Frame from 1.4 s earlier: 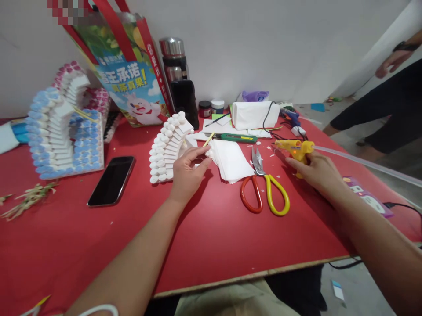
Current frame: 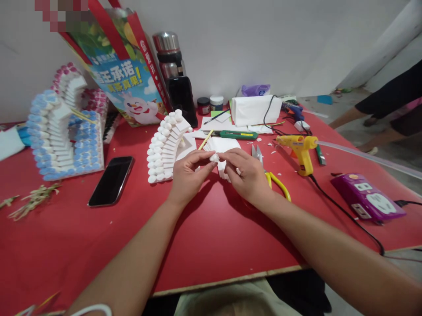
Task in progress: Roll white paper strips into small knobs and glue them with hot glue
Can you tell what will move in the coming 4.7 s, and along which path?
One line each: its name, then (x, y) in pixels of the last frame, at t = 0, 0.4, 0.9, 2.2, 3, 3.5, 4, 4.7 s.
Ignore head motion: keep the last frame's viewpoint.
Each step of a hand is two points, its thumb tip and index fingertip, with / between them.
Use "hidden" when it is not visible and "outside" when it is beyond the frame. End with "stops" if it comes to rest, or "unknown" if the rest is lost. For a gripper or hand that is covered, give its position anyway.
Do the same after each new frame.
small rolled white paper knob: (215, 158) (216, 161) (216, 160) (216, 163) (212, 163) (213, 159) (219, 162) (220, 165)
left hand: (218, 163)/(217, 155) (220, 165)/(217, 157) (220, 164)/(216, 156) (222, 166)/(217, 162) (219, 167)/(212, 166) (217, 164)/(212, 159) (225, 168)/(222, 160) (227, 170)/(224, 164)
right hand: (230, 165)/(215, 159) (229, 164)/(216, 161) (234, 163)/(219, 158) (229, 165)/(220, 164) (225, 168)/(214, 164) (229, 165)/(219, 162) (225, 160)/(230, 163) (224, 164)/(228, 163)

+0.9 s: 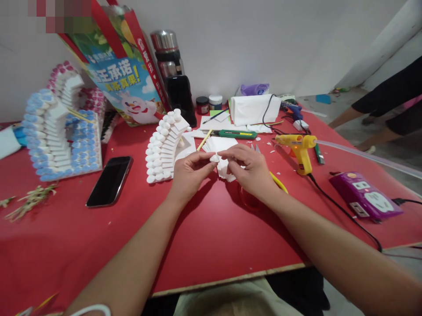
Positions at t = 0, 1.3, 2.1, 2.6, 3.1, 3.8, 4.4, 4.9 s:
left hand: (219, 163)/(215, 155) (222, 166)/(217, 161) (218, 166)/(211, 166) (217, 163)/(211, 159) (225, 167)/(221, 160) (226, 169)/(224, 164) (225, 168)/(220, 153) (224, 167)/(219, 148)
right hand: (233, 162)/(218, 157) (228, 164)/(219, 163) (225, 167)/(213, 164) (228, 164)/(218, 162) (224, 159)/(230, 163) (223, 163)/(228, 162) stops

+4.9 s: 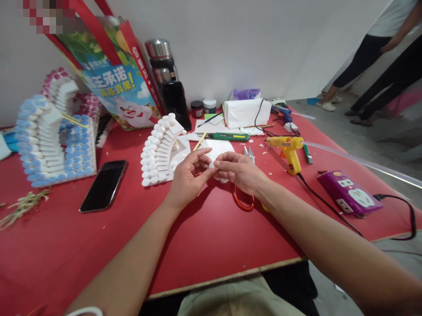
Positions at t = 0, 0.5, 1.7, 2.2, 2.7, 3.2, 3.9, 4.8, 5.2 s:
small rolled white paper knob: (212, 165) (221, 178) (208, 161) (210, 162) (216, 168) (216, 167) (216, 166) (218, 171) (220, 171)
scissors with red and yellow handles: (253, 179) (253, 179) (264, 177) (275, 181) (240, 183) (239, 184) (239, 186) (239, 188) (240, 189)
left hand: (217, 169)/(212, 151) (220, 180)/(224, 162) (209, 166)/(209, 156) (211, 166)/(211, 159) (217, 173)/(216, 166) (216, 173)/(214, 166) (217, 172)/(216, 169) (221, 176)/(220, 172) (222, 177)/(221, 174)
right hand: (216, 164)/(220, 161) (217, 159)/(223, 159) (268, 186)/(272, 179) (260, 200)/(268, 177) (229, 205)/(242, 179) (227, 204)/(240, 181) (230, 198)/(236, 179) (224, 202)/(237, 185) (225, 203)/(239, 183)

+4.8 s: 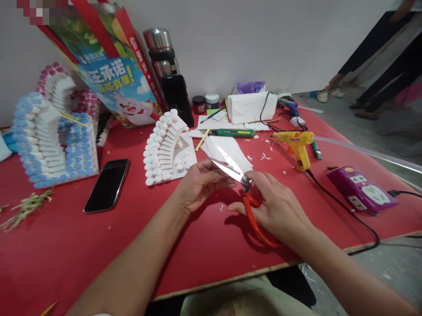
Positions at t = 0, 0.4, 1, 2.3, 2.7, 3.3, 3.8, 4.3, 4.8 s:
small rolled white paper knob: (226, 169) (228, 169) (231, 171) (219, 159) (218, 159) (221, 158) (216, 158) (217, 159) (221, 161)
scissors with red and yellow handles: (249, 186) (250, 187) (273, 174) (276, 173) (276, 173) (276, 173) (276, 173) (271, 171) (275, 170)
left hand: (229, 174)/(227, 169) (230, 175)/(229, 172) (230, 174)/(229, 168) (221, 161)/(221, 161) (219, 160)/(221, 164) (217, 157)/(221, 159) (215, 161)/(215, 154) (215, 163)/(217, 155) (219, 166)/(221, 157)
right hand: (232, 201)/(245, 183) (233, 201)/(247, 180) (254, 182)/(266, 177) (217, 162)/(216, 160) (218, 167)/(215, 149) (217, 162)/(223, 160) (241, 168)/(249, 152) (274, 183)/(276, 177) (259, 187)/(268, 166)

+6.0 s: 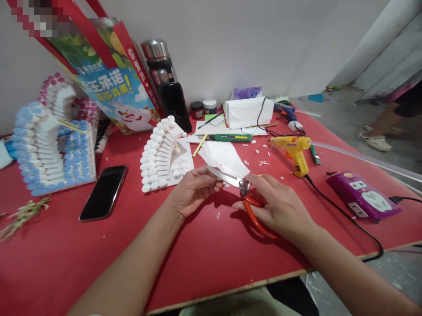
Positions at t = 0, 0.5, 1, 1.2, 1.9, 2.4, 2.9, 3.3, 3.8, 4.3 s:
small rolled white paper knob: (220, 171) (220, 171) (224, 170) (224, 170) (224, 170) (224, 171) (219, 170) (181, 156) hidden hidden
scissors with red and yellow handles: (246, 188) (260, 178) (249, 183) (247, 184) (248, 187) (249, 188) (269, 171) stops
left hand: (219, 179)/(220, 174) (220, 176)/(217, 168) (222, 176)/(220, 167) (223, 177)/(221, 168) (224, 179)/(221, 169) (224, 176)/(222, 171) (219, 173)/(221, 165) (187, 159)/(184, 151) (194, 167)/(197, 170) (182, 153)/(182, 162)
right hand: (238, 200)/(244, 184) (247, 189)/(256, 175) (238, 201)/(246, 172) (237, 201)/(244, 173) (236, 201)/(244, 179) (239, 199)/(245, 181) (261, 178)/(268, 166) (269, 178)/(274, 165) (269, 178)/(270, 167) (268, 179)/(270, 168)

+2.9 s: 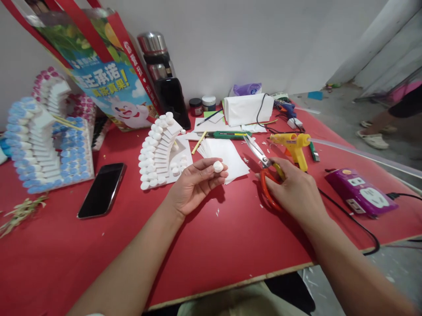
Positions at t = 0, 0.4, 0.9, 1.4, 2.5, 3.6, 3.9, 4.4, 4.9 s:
small rolled white paper knob: (218, 167) (179, 152) hidden hidden hidden hidden hidden hidden hidden
white paper sheet: (229, 159) (229, 159) (229, 159) (229, 159) (229, 159) (224, 159) (228, 158) (230, 184) (225, 166)
left hand: (219, 170)/(221, 162) (186, 156)/(183, 148) (193, 164)/(196, 168) (181, 150)/(181, 158) (204, 164)/(197, 188) (205, 163)/(204, 150) (200, 153)/(209, 156) (184, 149)/(206, 155) (198, 158)/(203, 154)
right hand: (261, 175)/(268, 164) (268, 175)/(273, 162) (268, 175)/(269, 165) (267, 176)/(270, 165) (268, 171)/(272, 161) (226, 183)/(229, 176) (232, 162)/(238, 171) (242, 142)/(242, 151) (243, 142)/(245, 142)

